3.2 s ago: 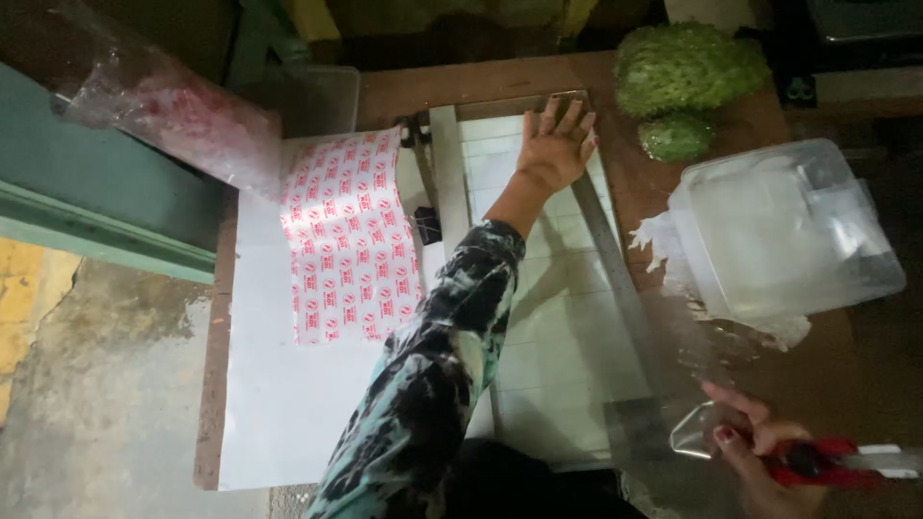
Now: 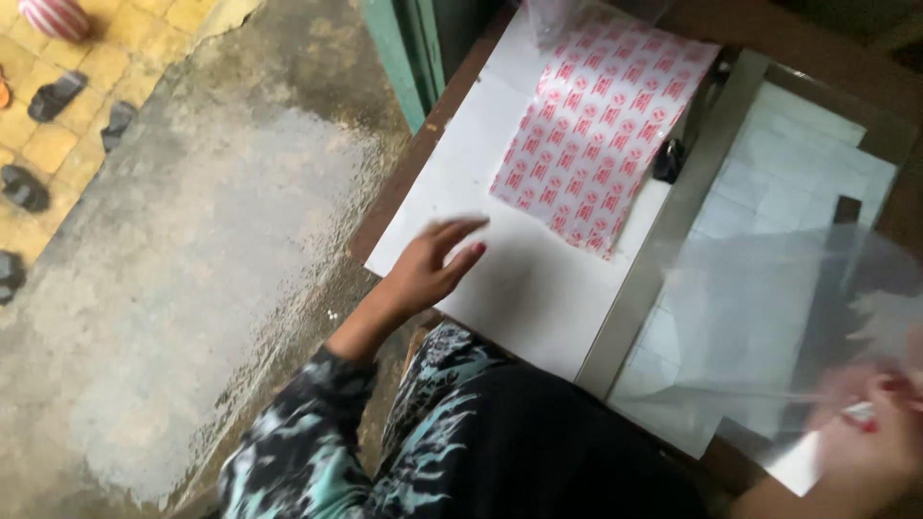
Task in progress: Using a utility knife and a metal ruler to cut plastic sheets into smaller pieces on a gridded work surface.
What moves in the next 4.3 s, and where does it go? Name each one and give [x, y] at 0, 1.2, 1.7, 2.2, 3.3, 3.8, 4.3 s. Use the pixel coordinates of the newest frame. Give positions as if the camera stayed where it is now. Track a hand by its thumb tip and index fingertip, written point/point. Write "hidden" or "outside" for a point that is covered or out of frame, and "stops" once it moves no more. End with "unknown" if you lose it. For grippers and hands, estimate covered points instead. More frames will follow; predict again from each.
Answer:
red utility knife: [870, 418] [844, 357] outside [866, 423] [803, 384] [805, 380] [813, 388]
metal ruler: [828, 310] [828, 310] [828, 310] [828, 310] [828, 310] [828, 310] [848, 290]
clear plastic sheet: [772, 317] [736, 326] [753, 343] [755, 330] [742, 294] [759, 282] [761, 285]
left hand: [481, 246]/[491, 227] [533, 86]/[527, 49] [650, 326]/[633, 328] [723, 255]/[753, 213] [756, 283]/[800, 247] [749, 287]/[759, 245] [749, 296]/[760, 242]
right hand: [869, 380]/[881, 377] [763, 349]/[780, 356] [834, 379]/[850, 368] [789, 403]/[794, 389] [768, 391]/[768, 382] [783, 384]/[781, 388] [794, 398]/[797, 402]

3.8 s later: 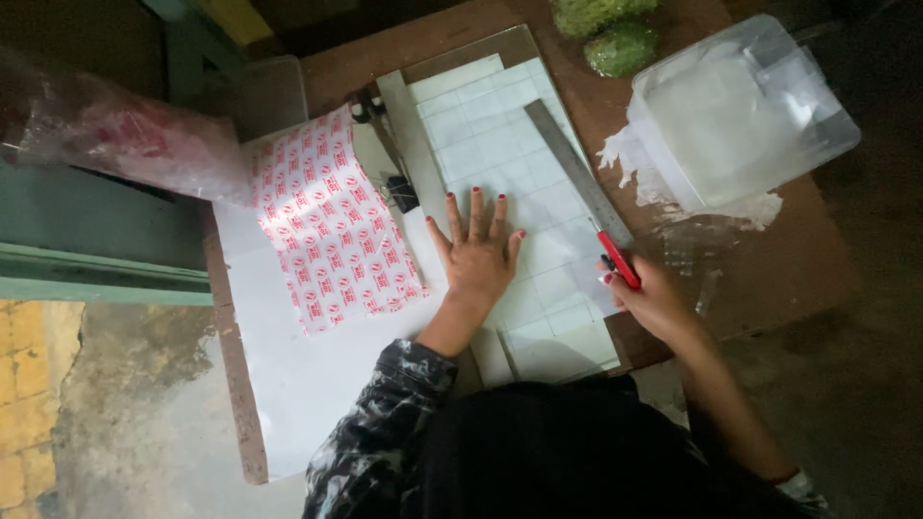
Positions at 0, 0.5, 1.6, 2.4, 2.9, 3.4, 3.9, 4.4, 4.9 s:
red utility knife: [616, 257] [630, 252] [740, 285] [785, 301] [800, 304] [810, 315] [833, 329] [864, 348] [786, 312]
metal ruler: [577, 173] [579, 175] [674, 146] [705, 161] [716, 165] [723, 173] [748, 189] [865, 224] [791, 246]
clear plastic sheet: [526, 223] [528, 225] [534, 209] [535, 209] [530, 208] [524, 203] [530, 206] [525, 213] [515, 216]
left hand: [522, 234]/[503, 199] [529, 239]/[499, 199] [534, 243]/[511, 201] [536, 242]/[510, 201] [535, 240]/[510, 199] [499, 194]/[465, 153] [499, 197]/[467, 157] [500, 192]/[464, 155] [441, 147]/[424, 128]
right hand: [606, 274]/[611, 275] [626, 272]/[633, 270] [705, 280]/[722, 276] [727, 290]/[747, 307] [737, 287]/[762, 309] [744, 293]/[768, 319] [761, 305]/[795, 319] [824, 316]/[854, 333] [740, 317]/[760, 316]

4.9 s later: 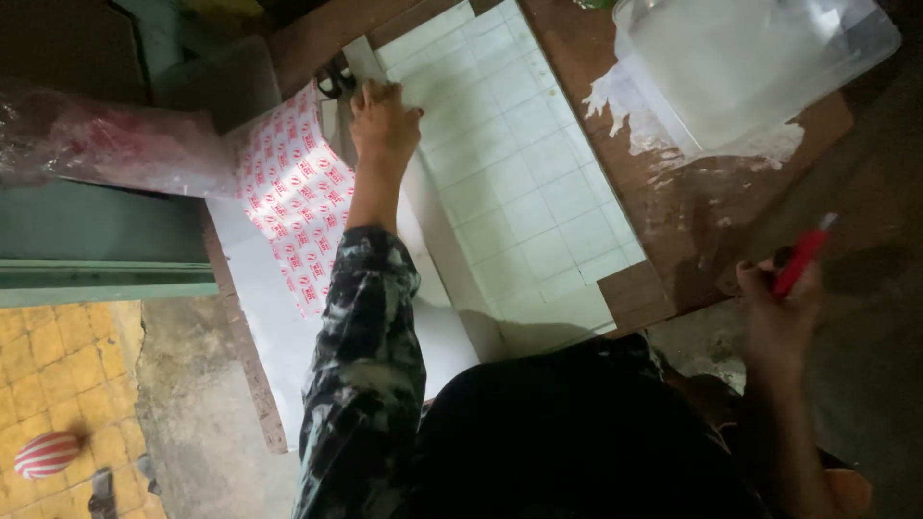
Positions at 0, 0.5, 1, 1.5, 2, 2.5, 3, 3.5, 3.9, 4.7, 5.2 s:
red utility knife: [802, 257] [746, 244] [743, 245] [744, 246] [744, 246] [743, 248] [745, 247] [863, 310] [702, 263] [581, 218] [583, 217]
metal ruler: [808, 180] [806, 168] [809, 164] [806, 163] [805, 165] [810, 174] [818, 177] [880, 213] [623, 176] [523, 174] [519, 172]
clear plastic sheet: [505, 176] [512, 178] [515, 174] [514, 173] [514, 175] [521, 181] [523, 180] [522, 183] [514, 181] [512, 172] [511, 170]
left hand: [416, 110]/[397, 92] [412, 99]/[398, 85] [444, 167]/[405, 114] [439, 176]/[416, 134] [438, 178]/[413, 137] [487, 253]/[449, 199] [489, 284]/[467, 225] [495, 285]/[470, 230] [495, 264]/[470, 210] [502, 136]/[489, 109] [503, 135]/[489, 104]
right hand: [748, 266]/[772, 263] [722, 272]/[746, 265] [720, 268]/[740, 257] [720, 267]/[740, 264] [722, 268]/[741, 261] [720, 268]/[743, 268] [723, 269]/[743, 266] [804, 287]/[838, 295] [647, 286]/[666, 277] [568, 254]/[580, 244] [570, 248]/[582, 240]

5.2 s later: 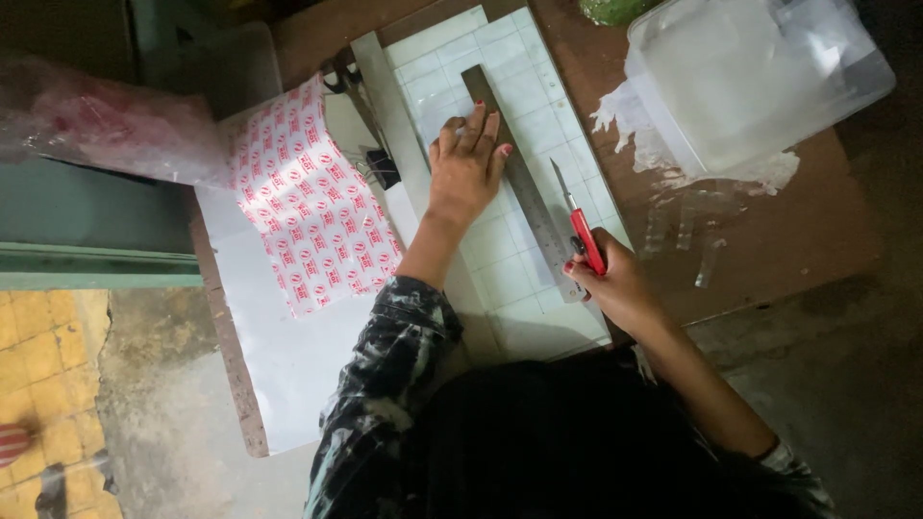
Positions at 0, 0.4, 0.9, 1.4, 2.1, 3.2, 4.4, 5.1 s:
red utility knife: [583, 234] [584, 231] [575, 247] [628, 275] [562, 299] [566, 294] [501, 94] [512, 131]
left hand: [507, 147]/[494, 115] [508, 149]/[496, 113] [510, 151]/[497, 117] [516, 161]/[499, 118] [523, 191]/[499, 117] stops
right hand: [568, 264]/[580, 257] [568, 263]/[581, 258] [569, 274]/[576, 267] [613, 292]/[614, 286] [575, 314]/[578, 282] [583, 305]/[582, 284] [519, 139]/[512, 88] [532, 183]/[524, 126]

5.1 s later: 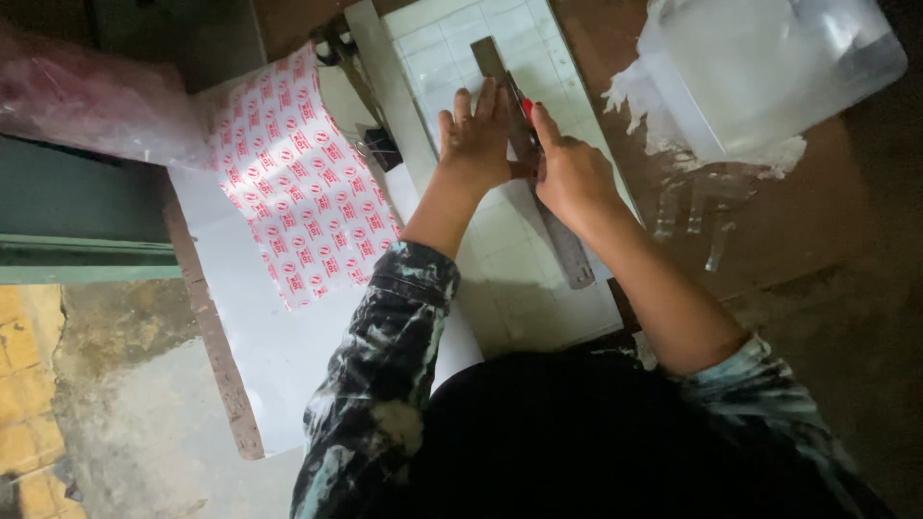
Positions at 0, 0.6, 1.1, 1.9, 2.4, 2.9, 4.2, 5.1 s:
red utility knife: [526, 110] [573, 216] [609, 300] [574, 148] [512, 69] [520, 92] [583, 248] [627, 338]
right hand: [546, 165]/[539, 105] [584, 265]/[583, 211] [626, 354]/[625, 304] [587, 191]/[588, 140] [531, 120]/[523, 69] [531, 153]/[533, 90] [597, 300]/[597, 248] [656, 409]/[646, 348]

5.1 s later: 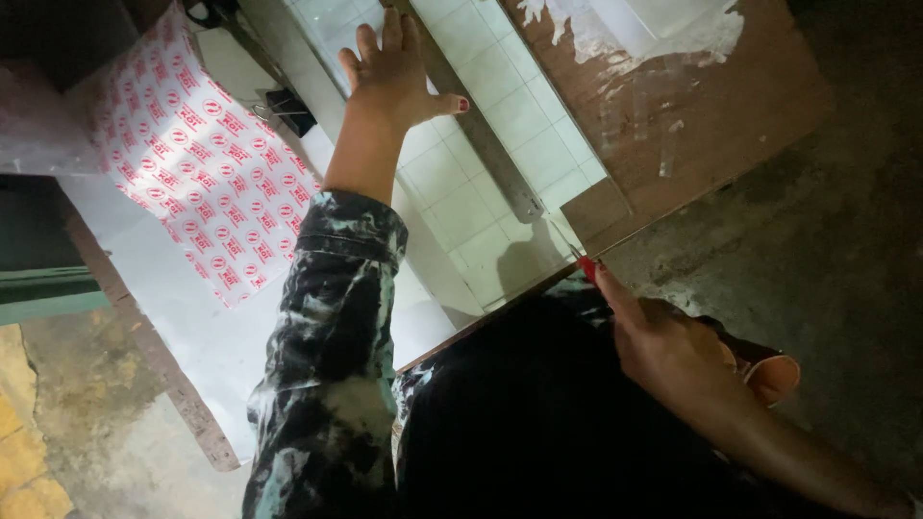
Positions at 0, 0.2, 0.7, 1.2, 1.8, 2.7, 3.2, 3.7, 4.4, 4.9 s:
red utility knife: [586, 267] [605, 273] [540, 89] [599, 53] [573, 32] [836, 50] outside outside [526, 213] [511, 200]
metal ruler: [463, 107] [461, 106] [454, 100] [453, 99] [454, 101] [456, 97] [451, 98] [450, 102] [454, 99] [450, 86]
clear plastic sheet: [453, 118] [453, 118] [453, 118] [453, 118] [453, 118] [453, 118] [453, 118] [453, 118] [453, 118] [421, 127]
clear plastic strip: hidden hidden [511, 92] [539, 87] [560, 80] [675, 54] [742, 33] [723, 77] [694, 83] [694, 83]
left hand: [469, 111]/[405, 17] [468, 112]/[403, 20] [463, 110]/[400, 18] [465, 110]/[401, 19] [465, 111]/[402, 19] [467, 111]/[409, 18] [461, 110]/[397, 18] [459, 110]/[398, 21] [450, 90]/[407, 32] [421, 110]/[390, 71]
right hand: [628, 333]/[605, 272] [647, 329]/[629, 267] [533, 145]/[571, 112] [585, 110]/[590, 81] [572, 69]/[587, 27] [721, 52]/outside outside [830, 47]/[852, 9] [525, 223]/[548, 200] [527, 214]/[531, 182]

